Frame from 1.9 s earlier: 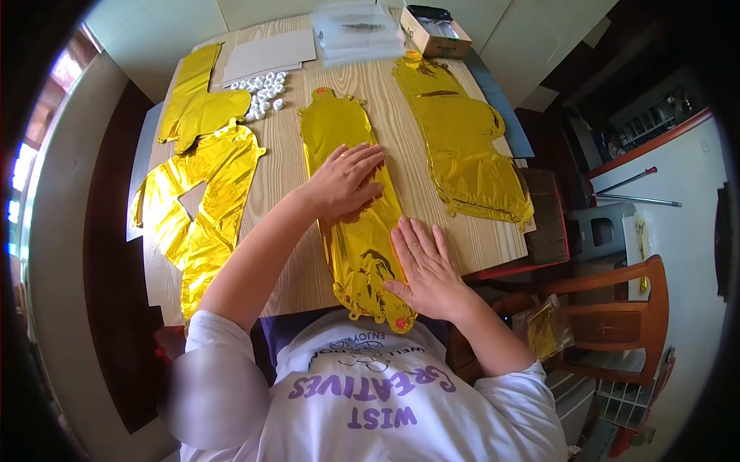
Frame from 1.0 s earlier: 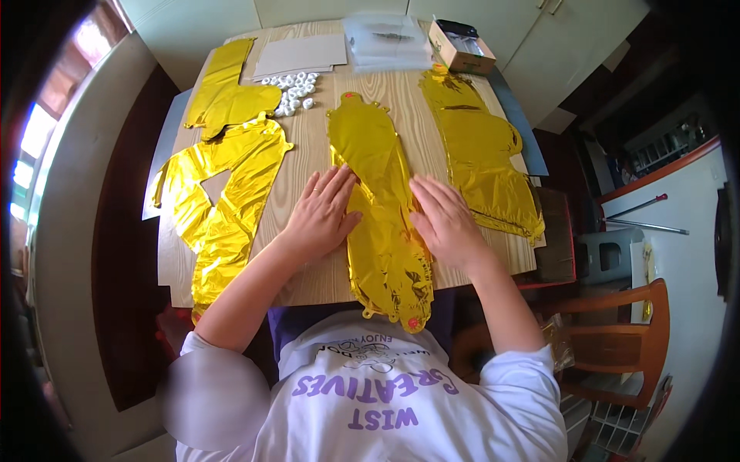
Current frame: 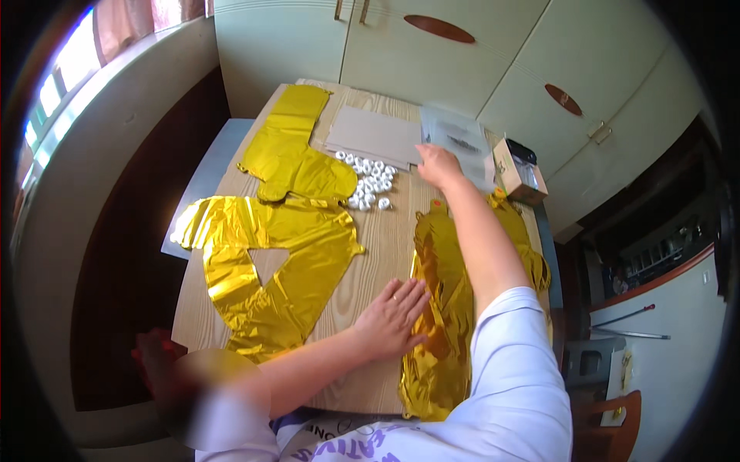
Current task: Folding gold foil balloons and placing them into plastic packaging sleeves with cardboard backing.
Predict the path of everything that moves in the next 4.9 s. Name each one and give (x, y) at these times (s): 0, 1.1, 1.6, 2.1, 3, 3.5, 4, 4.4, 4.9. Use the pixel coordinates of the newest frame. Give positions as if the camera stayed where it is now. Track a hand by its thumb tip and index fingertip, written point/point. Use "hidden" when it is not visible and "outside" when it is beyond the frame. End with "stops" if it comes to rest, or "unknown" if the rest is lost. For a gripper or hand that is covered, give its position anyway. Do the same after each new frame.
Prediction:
long gold foil balloon bundle: (439, 303) (435, 336) (448, 314) (437, 371) (418, 400) (413, 398) (411, 398) (412, 397) (417, 363)
FALL printed cardboard backing card: (376, 134) (488, 293) (451, 350) (438, 338) (426, 364) stops
left hand: (425, 336)/(424, 291) (397, 323)/(414, 290) (387, 328)/(399, 288) (394, 364)/(408, 346) (369, 407)/(390, 393) (370, 406)/(390, 397) (368, 405)/(384, 398) (368, 406)/(383, 399) (375, 395)/(376, 385)
right hand: (419, 163)/(417, 150) (477, 333)/(472, 321) (437, 429)/(433, 411) (445, 419)/(443, 409) (445, 433)/(442, 428) (456, 401)/(457, 392) (454, 402)/(454, 394) (453, 403)/(454, 395) (451, 394)/(466, 378)

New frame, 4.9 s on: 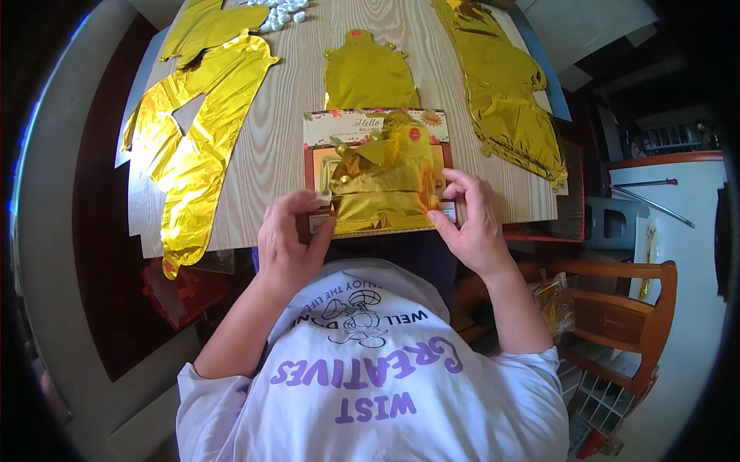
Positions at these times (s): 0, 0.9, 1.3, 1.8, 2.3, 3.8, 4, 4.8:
long gold foil balloon bundle: (379, 173) (377, 157) (377, 155) (384, 159) (371, 55) (434, 81) (384, 129) (360, 135)
FALL printed cardboard backing card: (378, 169) (379, 166) (381, 164) (390, 115) (405, 151) (476, 129) (396, 183) (372, 174)
left hand: (325, 221)/(315, 201) (398, 277)/(414, 206) (388, 265)/(405, 201) (387, 268)/(406, 203) (336, 252)/(325, 226) (315, 209)/(315, 158) (320, 218)/(325, 178) (327, 223)/(336, 185)
right hand: (434, 212)/(445, 183) (430, 213)/(434, 200) (450, 136)/(457, 119) (450, 60)/(457, 59) (478, 97)/(484, 93) (520, 172)/(500, 166) (446, 193)/(427, 186) (356, 262)/(346, 232)

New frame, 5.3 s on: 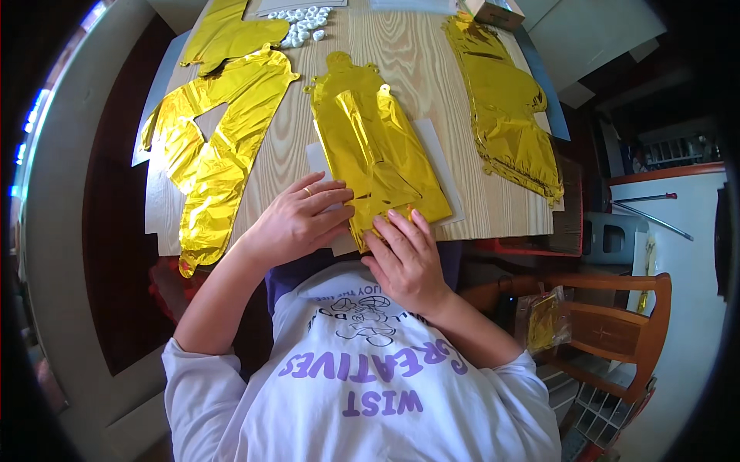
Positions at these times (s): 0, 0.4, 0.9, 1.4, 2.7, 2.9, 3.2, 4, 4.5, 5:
long gold foil balloon bundle: (372, 152) (376, 152) (382, 144) (385, 144) (386, 138) stops
left hand: (340, 232)/(352, 208) (339, 225)/(351, 206) (354, 215)/(340, 187) (349, 213)/(336, 176) (356, 232)/(369, 214) (354, 242)/(367, 222) (348, 243)/(367, 225) (344, 242)/(363, 225) (343, 241)/(362, 225) (347, 215)/(357, 202)
right hand: (369, 259)/(368, 234) (370, 254)/(368, 234) (374, 240)/(369, 221) (455, 205)/(449, 211) (432, 201)/(430, 207) (434, 203)/(432, 211) (441, 215)/(455, 211) (402, 257)/(411, 209) (389, 263)/(401, 210) (359, 274)/(356, 226)

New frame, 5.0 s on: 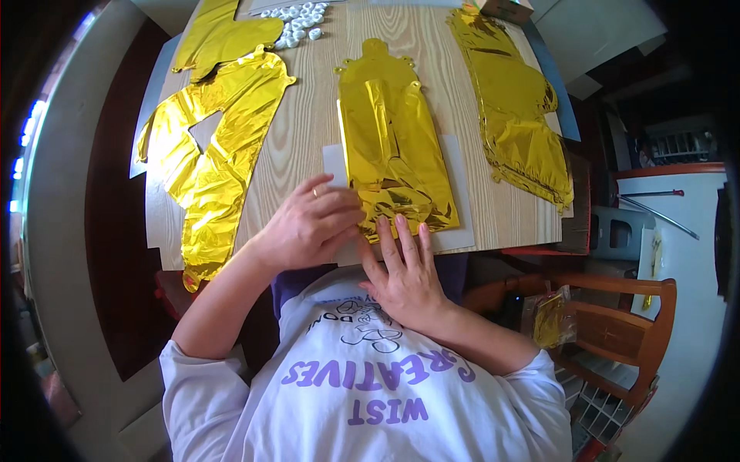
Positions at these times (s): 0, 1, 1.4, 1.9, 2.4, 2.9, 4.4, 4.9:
FALL printed cardboard backing card: (398, 196) (397, 198) (397, 192) (396, 192) (398, 196) (394, 201) (395, 200) (389, 210)
left hand: (349, 229)/(360, 214) (413, 159)/(436, 124) (398, 238)/(418, 181) (402, 240)/(415, 178) (392, 235)/(423, 187) (419, 205)/(445, 163) (347, 211)/(364, 173) (344, 217)/(360, 177)
right hand: (364, 285)/(359, 239) (367, 272)/(355, 239) (367, 276)/(360, 247) (406, 269)/(422, 223) (397, 263)/(408, 222) (388, 275)/(382, 232) (351, 280)/(346, 241) (418, 252)/(404, 221)

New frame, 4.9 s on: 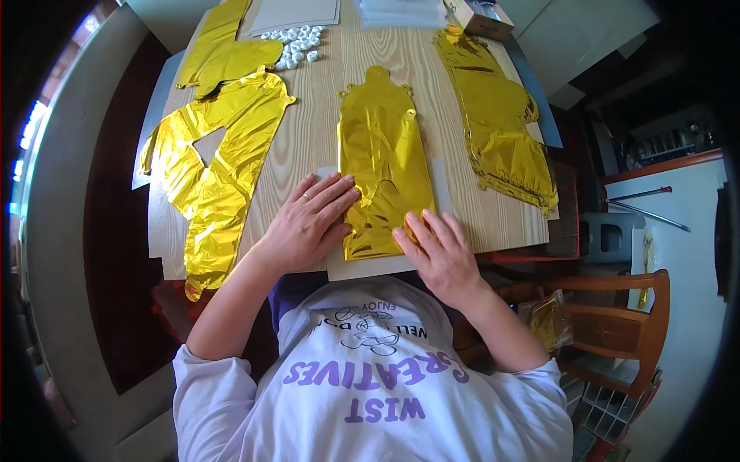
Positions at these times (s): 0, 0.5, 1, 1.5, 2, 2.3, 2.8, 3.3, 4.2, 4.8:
long gold foil balloon bundle: (385, 164) (365, 236) (380, 261) (386, 326) (391, 293) (398, 209) (398, 213) (398, 218) (405, 224) (383, 197)
FALL printed cardboard backing card: (384, 219) (372, 294) (377, 307) (386, 342) (386, 298) (395, 220) (396, 228) (392, 232) (461, 109) (395, 191)
left hand: (343, 227)/(357, 189) (321, 277)/(335, 275) (346, 295)/(347, 274) (341, 339)/(333, 318) (338, 255)/(315, 253) (380, 192)/(362, 141) (397, 228)/(386, 171) (383, 234)/(377, 177) (394, 230)/(383, 175) (394, 214)/(394, 167)
right hand: (413, 258)/(399, 229) (405, 329)/(390, 309) (426, 280)/(446, 232) (448, 341)/(441, 318) (451, 260)/(452, 254) (433, 183)/(437, 181) (397, 220)/(416, 171) (458, 240)/(469, 230) (500, 162)/(500, 160) (447, 191)/(459, 192)

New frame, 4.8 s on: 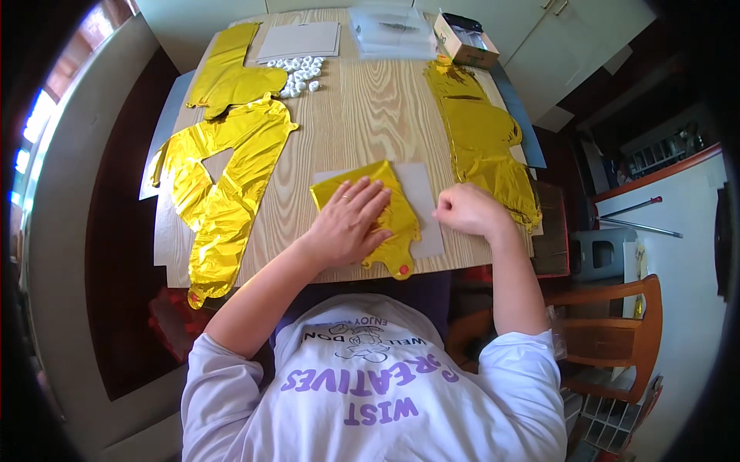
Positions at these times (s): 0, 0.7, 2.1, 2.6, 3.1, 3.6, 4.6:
long gold foil balloon bundle: (376, 217) (394, 233) (384, 218) (383, 206) (386, 223) (380, 197) (391, 215)
FALL printed cardboard backing card: (387, 214) (373, 228) (367, 228) (367, 228) (367, 228) (367, 228) (379, 224)
small white ribbon roll: (313, 85) (313, 85) (337, 108) (405, 243) hidden hidden hidden
left hand: (386, 233)/(386, 190) (361, 221)/(358, 170) (350, 253)/(365, 231) (340, 222)/(356, 204) (338, 219)/(351, 208) (346, 190)/(349, 187) (376, 256)/(375, 198)
right hand: (435, 212)/(446, 213) (418, 221)/(422, 190) (342, 112)/(345, 110) (418, 247)/(419, 238) (417, 283)/(406, 257) (397, 208)/(400, 196) (415, 200)/(419, 169)

